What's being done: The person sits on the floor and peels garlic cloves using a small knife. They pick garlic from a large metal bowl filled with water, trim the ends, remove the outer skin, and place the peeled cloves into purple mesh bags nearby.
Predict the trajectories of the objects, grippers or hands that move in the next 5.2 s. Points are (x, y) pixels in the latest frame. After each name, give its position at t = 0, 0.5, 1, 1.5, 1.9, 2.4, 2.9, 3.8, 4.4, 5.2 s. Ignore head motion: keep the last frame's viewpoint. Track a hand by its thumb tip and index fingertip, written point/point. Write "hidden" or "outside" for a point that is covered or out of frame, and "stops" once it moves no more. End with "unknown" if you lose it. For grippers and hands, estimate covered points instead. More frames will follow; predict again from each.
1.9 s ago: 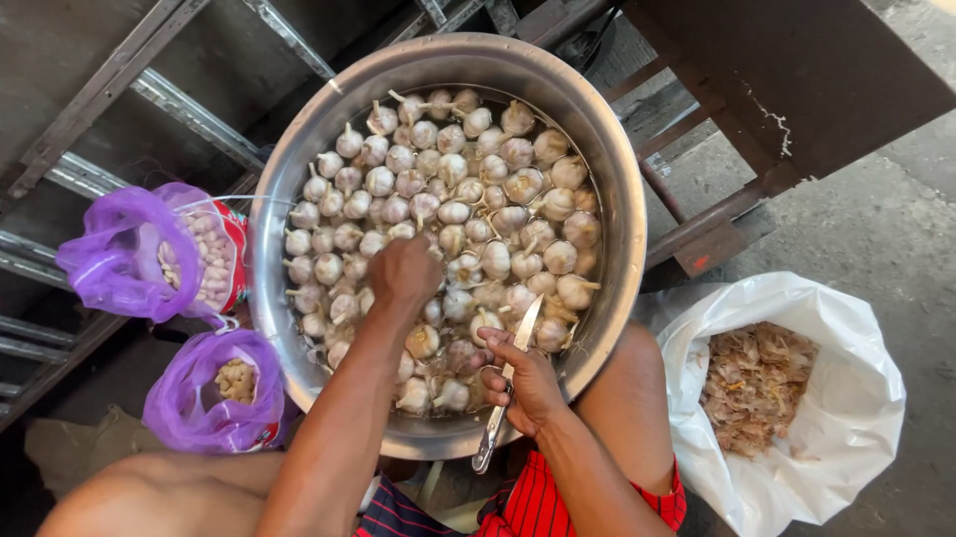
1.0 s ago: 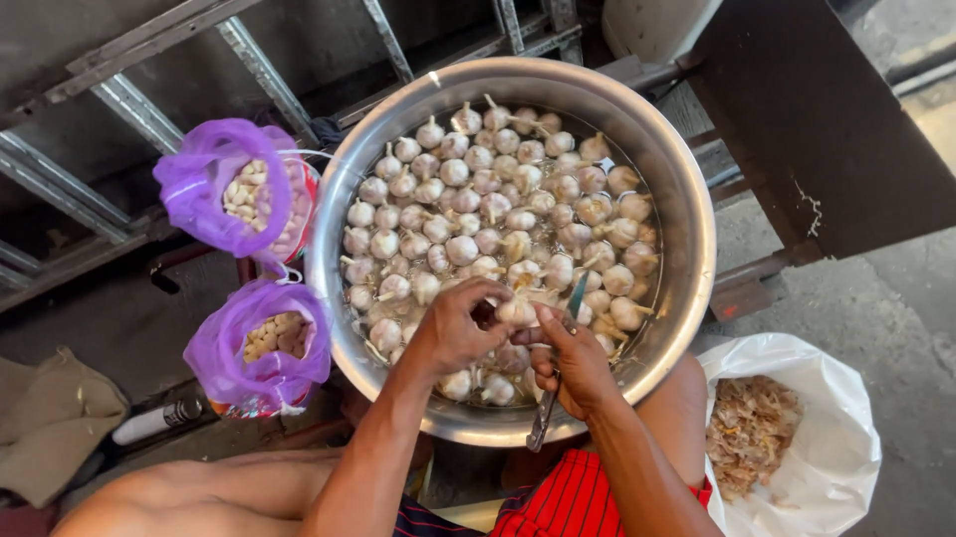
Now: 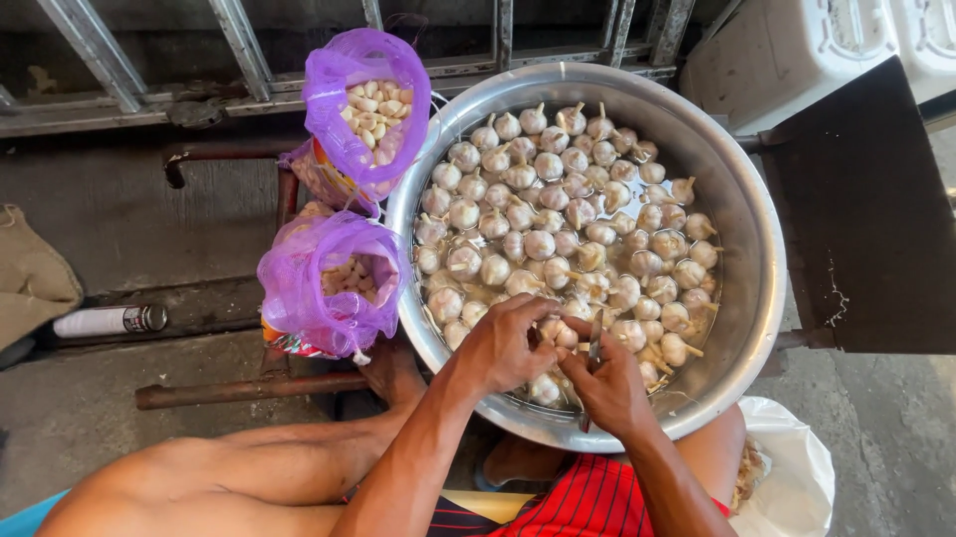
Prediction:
small metal knife: (593, 362) (617, 356) (591, 364) (570, 370) (602, 366) (605, 381) (606, 387) (598, 394) (603, 398) (609, 396)
garlic bulb: (559, 333) (596, 346) (586, 348) (543, 313) (573, 350) (575, 348) (582, 350) (588, 357) (577, 360) (582, 369)
left hand: (553, 345)/(566, 315) (578, 355)/(584, 344) (568, 343)/(586, 338) (540, 306)/(542, 298) (564, 335)/(567, 315) (577, 346)/(583, 334) (578, 350)/(586, 343) (591, 363)/(594, 351) (574, 361)/(584, 351) (582, 369)/(589, 354)
right hand: (562, 359)/(565, 327) (586, 363)/(597, 336) (585, 369)/(592, 348) (531, 363)/(543, 355) (615, 364)/(578, 385) (597, 377)/(594, 340) (597, 386)/(593, 345) (593, 391)/(580, 364) (601, 401)/(593, 354) (607, 404)/(587, 363)

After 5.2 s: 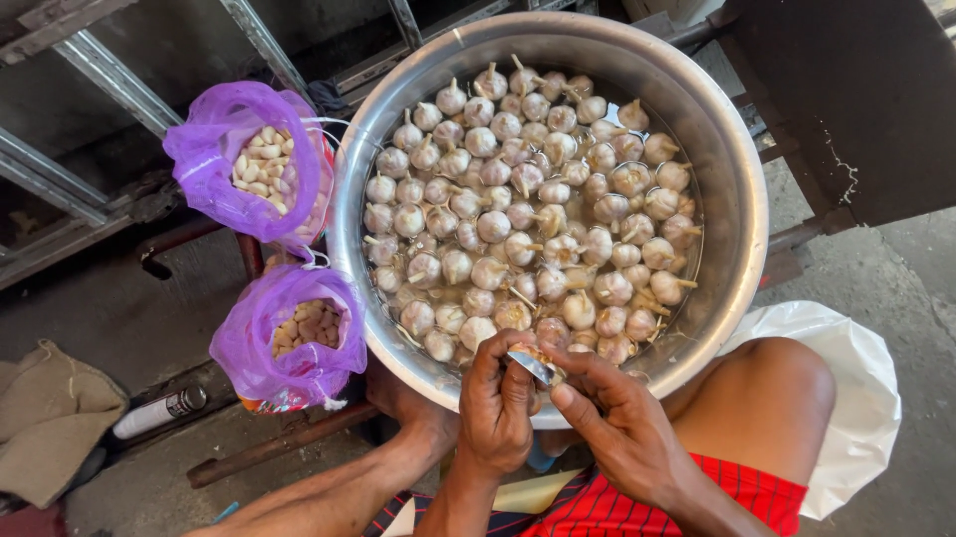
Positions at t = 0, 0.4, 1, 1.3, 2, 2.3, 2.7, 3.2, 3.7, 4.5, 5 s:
small metal knife: (562, 382) (572, 385) (587, 407) (598, 404) (596, 384) (601, 378) (604, 375) (607, 377) (612, 378) (621, 369) (613, 379)
garlic clove: hidden hidden hidden hidden (558, 362) (561, 361) (564, 359) (569, 370) (571, 363) (573, 344) (568, 353)
left hand: (521, 364)/(533, 342) (522, 365)/(536, 345) (548, 371)/(545, 348) (553, 378)/(540, 348) (525, 349)/(544, 347) (559, 360)/(562, 355) (550, 348)/(546, 355) (550, 368)/(559, 355) (554, 365)/(549, 370) (565, 358)/(564, 345) (553, 341)/(551, 345)
right hand: (557, 393)/(536, 352) (566, 379)/(549, 362) (573, 371)/(563, 356) (572, 343)/(558, 341) (563, 351)/(557, 342) (572, 345)/(572, 346) (572, 358)/(569, 351) (581, 354)/(584, 355) (580, 359)/(574, 358) (584, 347)/(586, 336) (579, 358)/(581, 348)

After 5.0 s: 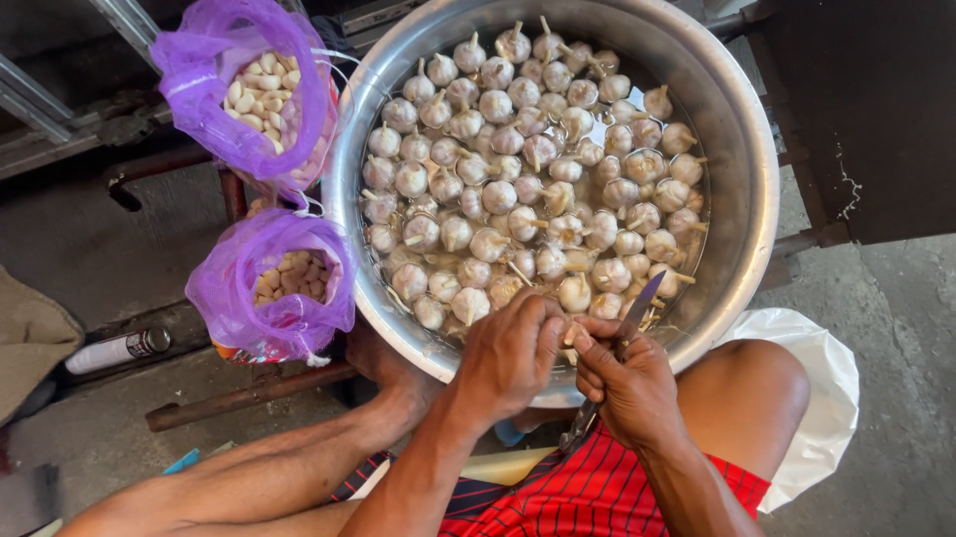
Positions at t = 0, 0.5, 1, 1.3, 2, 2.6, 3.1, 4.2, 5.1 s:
left hand: (560, 320)/(555, 324) (558, 324)/(553, 333) (542, 314)/(549, 298) (551, 336)/(554, 336) (557, 322)/(555, 344) (523, 310)/(520, 298) (494, 318)/(491, 315) (541, 353)/(556, 329) (550, 347)/(554, 331)
right hand: (580, 340)/(582, 330) (574, 333)/(576, 327) (576, 336)/(581, 326) (574, 343)/(573, 338) (577, 336)/(594, 307) (582, 334)/(593, 322) (343, 296)/(348, 281) (567, 333)/(564, 328) (564, 329)/(560, 325)

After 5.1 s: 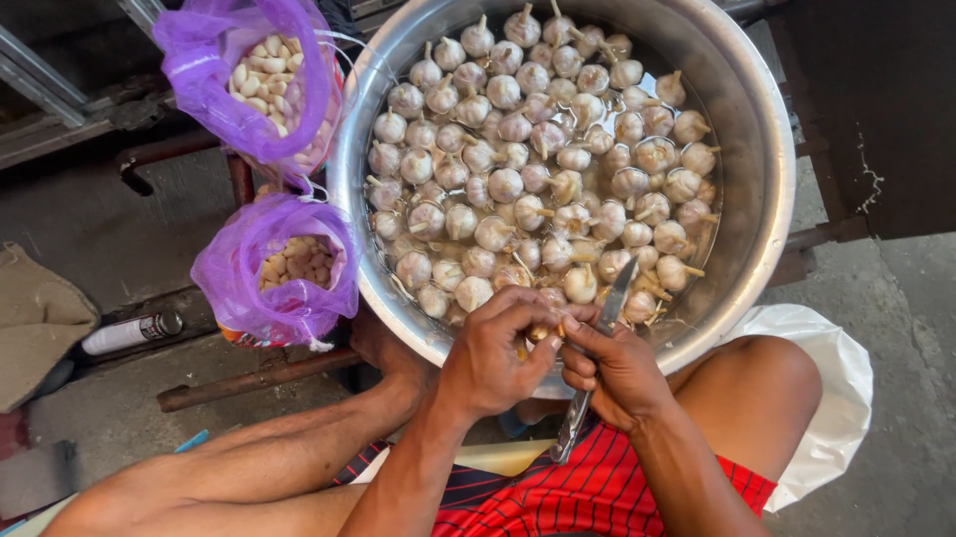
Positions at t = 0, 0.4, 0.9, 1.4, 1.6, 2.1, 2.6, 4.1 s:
small metal knife: (595, 358) (603, 354) (598, 359) (606, 365) (615, 359) (615, 359) (616, 356) (616, 368)
garlic clove: (560, 328) (561, 328) (562, 328) (572, 332) (580, 323) (583, 314) hidden (582, 324)
left hand: (551, 337)/(555, 321) (554, 329)/(553, 331) (541, 317)/(537, 317) (539, 313)/(554, 323) (559, 333)/(567, 328) (562, 327)/(570, 312) (570, 310)/(560, 316) (579, 326)/(574, 324)
right hand: (567, 320)/(563, 315) (571, 317)/(575, 318) (570, 329)/(566, 307) (583, 325)/(575, 312) (590, 319)/(585, 308) (594, 313)/(601, 313) (584, 314)/(587, 313) (590, 325)/(599, 328)

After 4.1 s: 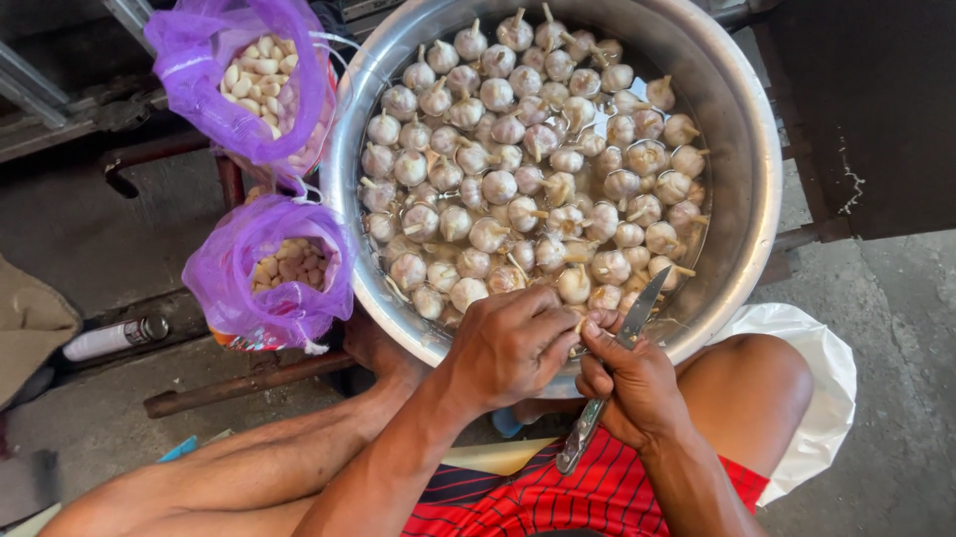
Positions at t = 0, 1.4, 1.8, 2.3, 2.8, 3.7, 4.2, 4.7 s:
small metal knife: (612, 368) (615, 359) (617, 364) (624, 364) stops
garlic clove: (580, 325) (568, 330) (571, 340) (567, 344) (579, 331) stops
left hand: (577, 327)/(572, 325) (563, 320)/(555, 322) (567, 333)/(573, 315) (563, 331)/(541, 353) (557, 329)/(569, 321) (556, 341)/(561, 342) (547, 329)/(553, 340) (528, 311)/(523, 328)
right hand: (586, 326)/(595, 329) (578, 334)/(578, 327) (579, 337)/(584, 333) (579, 346)/(575, 332) (591, 331)/(581, 322) (577, 341)/(584, 333) (587, 337)/(581, 321) (596, 334)/(585, 321)

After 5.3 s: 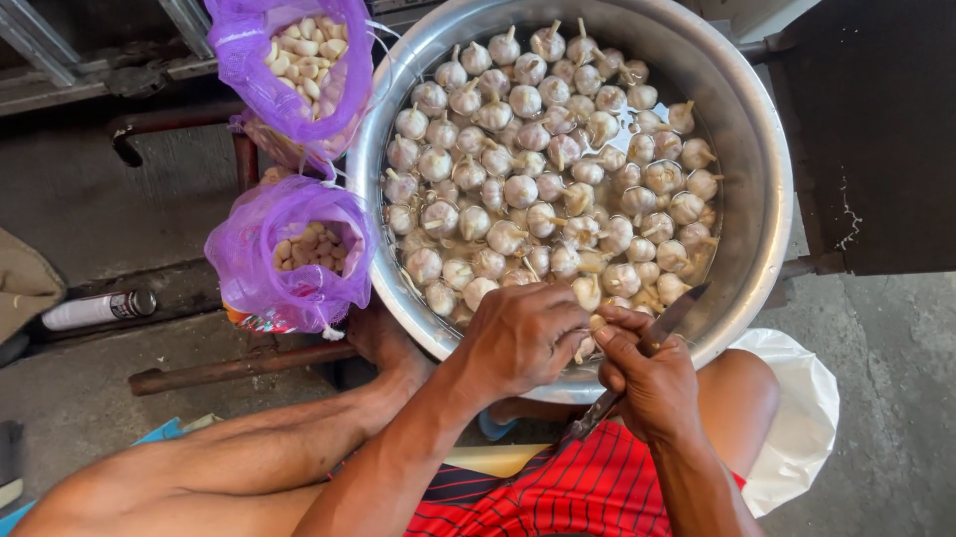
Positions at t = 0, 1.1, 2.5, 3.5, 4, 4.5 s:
small metal knife: (636, 361) (547, 276) (621, 359) stops
left hand: (584, 333)/(583, 326) (483, 296)/(494, 286) (573, 330)/(585, 323) (571, 333)/(567, 338) (549, 318)/(551, 319) (574, 335)/(575, 339)
right hand: (599, 331)/(599, 315) (496, 257)/(501, 235) (582, 336)/(585, 308) (582, 336)/(587, 326) (583, 345)/(578, 329) (591, 334)/(590, 317)

